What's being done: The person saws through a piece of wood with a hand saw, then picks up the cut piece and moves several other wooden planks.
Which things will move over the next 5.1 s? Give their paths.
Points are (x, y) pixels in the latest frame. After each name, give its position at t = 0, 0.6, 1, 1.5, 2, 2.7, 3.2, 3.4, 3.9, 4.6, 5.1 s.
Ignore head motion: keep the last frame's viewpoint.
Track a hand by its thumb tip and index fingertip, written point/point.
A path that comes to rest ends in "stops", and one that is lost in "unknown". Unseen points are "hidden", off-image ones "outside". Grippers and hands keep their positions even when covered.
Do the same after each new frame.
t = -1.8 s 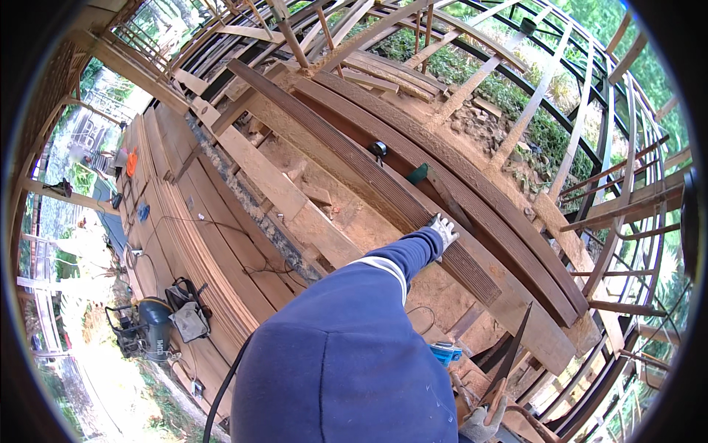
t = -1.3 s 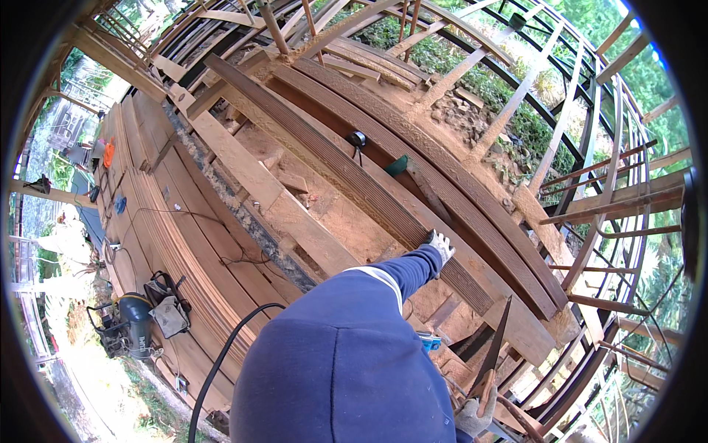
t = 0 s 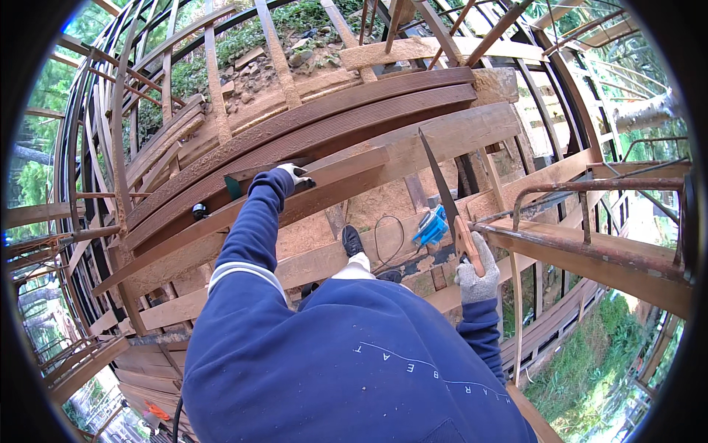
hand saw with wooden handle: (449, 203) (429, 200) (413, 199) (418, 210) (413, 202) (417, 214) (417, 210) (408, 197) (414, 212) (405, 194) (409, 202)
long grooved wooden plank: (241, 208) (255, 203) (270, 199) (274, 197) stops
left hand: (310, 182)/(306, 176) (368, 145)/(360, 148) (375, 141)/(361, 151) stops
right hand: (464, 264)/(474, 236) (448, 268)/(459, 237) (433, 261)/(442, 231) (435, 269)/(445, 240) (433, 262)/(440, 232) (431, 270)/(442, 241) (433, 264)/(442, 235) (426, 254)/(436, 225) (431, 269)/(440, 239) (426, 250)/(433, 219) (430, 263)/(438, 234)

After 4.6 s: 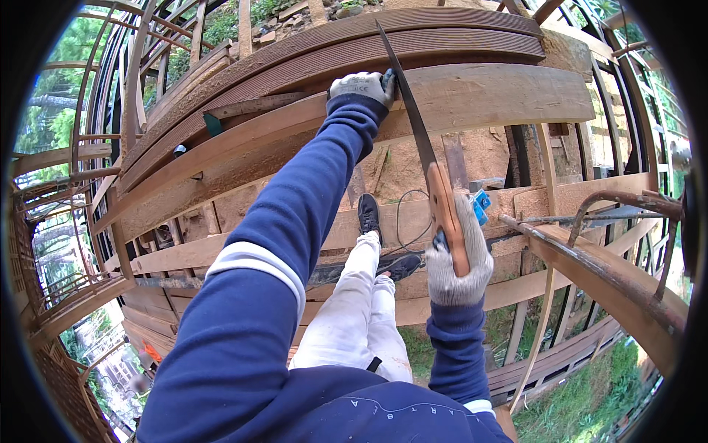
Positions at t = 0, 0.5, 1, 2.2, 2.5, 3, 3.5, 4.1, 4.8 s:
hand saw with wooden handle: (425, 150) (430, 165) (434, 180) (421, 131) (428, 155) (422, 133) (418, 122) (421, 140) (435, 178)
right hand: (443, 251)/(465, 202) (445, 274)/(468, 229) (448, 290)/(473, 248) (436, 234)/(460, 192) (441, 255)/(462, 214) (437, 235)/(458, 195) (437, 225)/(457, 183) (438, 245)/(461, 205) (448, 278)/(462, 240)

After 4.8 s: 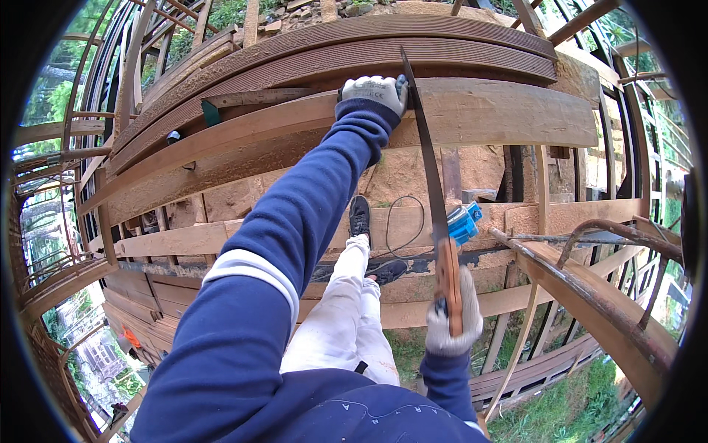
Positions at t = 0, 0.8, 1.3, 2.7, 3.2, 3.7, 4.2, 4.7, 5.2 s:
hand saw with wooden handle: (436, 194) (429, 191) (430, 202) (434, 201) (432, 219) (432, 223) (436, 212) (436, 184) (437, 157)
long grooved wooden plank: (246, 128) (247, 127) (260, 125) (276, 118) (273, 121) (273, 119) (274, 115) (278, 113) (280, 112)
left hand: (405, 83)/(388, 93) (397, 81)/(382, 91) (392, 79)/(373, 90) (386, 76)/(363, 86) (386, 75)/(365, 83) (383, 74)/(361, 82) (385, 74)/(363, 82) stops
right hand: (441, 294)/(457, 258) (429, 297)/(456, 262) (430, 302)/(456, 264) (421, 299)/(446, 260) (426, 314)/(451, 276) (428, 313)/(456, 274) (431, 312)/(460, 271) (427, 276)/(450, 240) (422, 253)/(449, 216)

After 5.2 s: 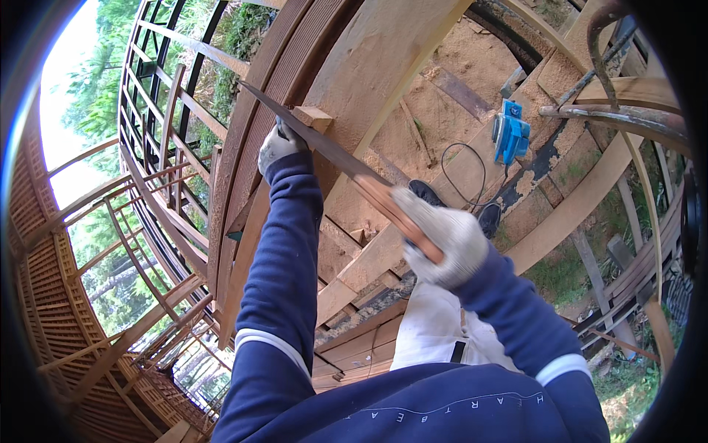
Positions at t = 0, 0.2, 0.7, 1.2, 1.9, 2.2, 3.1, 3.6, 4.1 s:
hand saw with wooden handle: (345, 163) (353, 174) (327, 150) (347, 148) (450, 147) (458, 170) (369, 166) (318, 123) (321, 136)
long grooved wooden plank: (256, 219) (254, 223) (250, 232) (255, 235) (259, 227) (259, 240) stops
left hand: (283, 117)/(287, 130) (279, 119)/(282, 130) (278, 114)/(285, 127) (303, 126)/(278, 111) (315, 128)/(279, 113) (326, 143)/(297, 123) (299, 122)/(293, 124) (314, 109)/(305, 112) (303, 121)/(294, 126)
right hand: (415, 246)/(402, 201) (427, 264)/(418, 211) (399, 213)/(379, 170) (412, 207)/(395, 155) (517, 265)/(535, 214) (521, 278)/(533, 231) (441, 263)/(443, 210) (411, 186)/(394, 139) (405, 208)/(393, 157)

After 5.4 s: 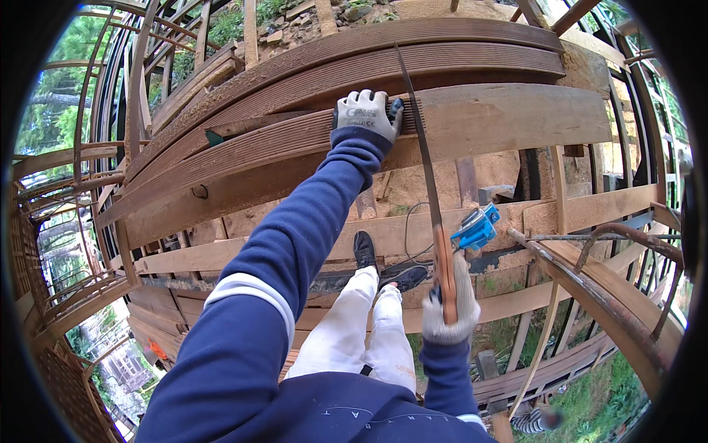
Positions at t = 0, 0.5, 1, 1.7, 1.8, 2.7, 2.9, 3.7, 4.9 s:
hand saw with wooden handle: (431, 188) (426, 139) (426, 147) (429, 209) (425, 149) (424, 140) (432, 221) (446, 131) (450, 135)
long grooved wooden plank: (260, 147) (262, 147) (259, 147) (261, 146) (260, 142) (255, 146) (254, 148) (219, 160) (260, 166)
left hand: (398, 104)/(381, 98) (399, 102)/(382, 96) (394, 103)/(378, 98) (394, 101)/(379, 95) (394, 98)/(379, 94) (396, 99)/(380, 92) (392, 105)/(376, 99) (397, 105)/(386, 82) (179, 219)/(166, 186)
right hand: (432, 290)/(457, 255) (432, 252)/(455, 215) (429, 255)/(450, 218) (432, 305)/(456, 267) (429, 259)/(457, 216) (429, 236)/(455, 198) (432, 311)/(451, 281) (463, 223)/(481, 193) (462, 227)/(476, 196)

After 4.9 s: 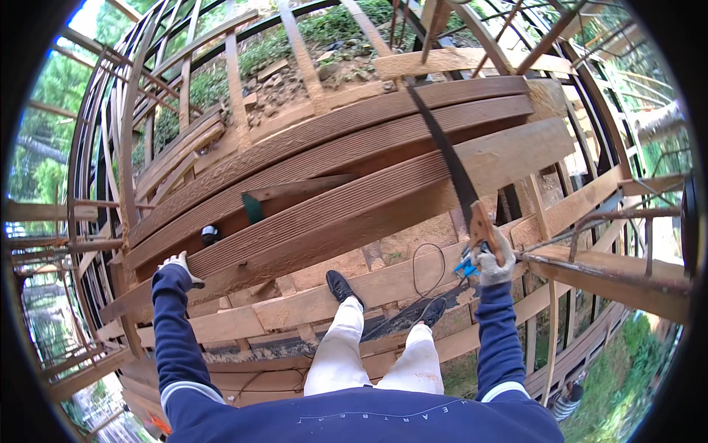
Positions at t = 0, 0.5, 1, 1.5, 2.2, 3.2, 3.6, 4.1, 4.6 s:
hand saw with wooden handle: (464, 186) (460, 193) (456, 203) (473, 233) (459, 220) (498, 144) (515, 91) (538, 124) (587, 310)
long grooved wooden plank: (285, 227) (299, 221) (321, 217) (328, 213) (319, 229) (321, 227) (312, 230) (300, 232) (388, 192)
left hand: (204, 283)/(183, 248) (425, 191)/(403, 150) (421, 189)/(401, 151) (419, 189)/(402, 151) (429, 207)/(411, 171) (433, 219)/(415, 182) (432, 219)/(412, 183) (437, 215)/(416, 178) (385, 138)/(389, 151)
right hand: (483, 255)/(488, 230) (473, 255)/(484, 225) (464, 259)/(475, 234) (486, 300)/(498, 268) (474, 295)/(485, 265) (511, 216)/(525, 169) (539, 159)/(527, 105) (564, 214)/(557, 156) (562, 382)/(579, 341)

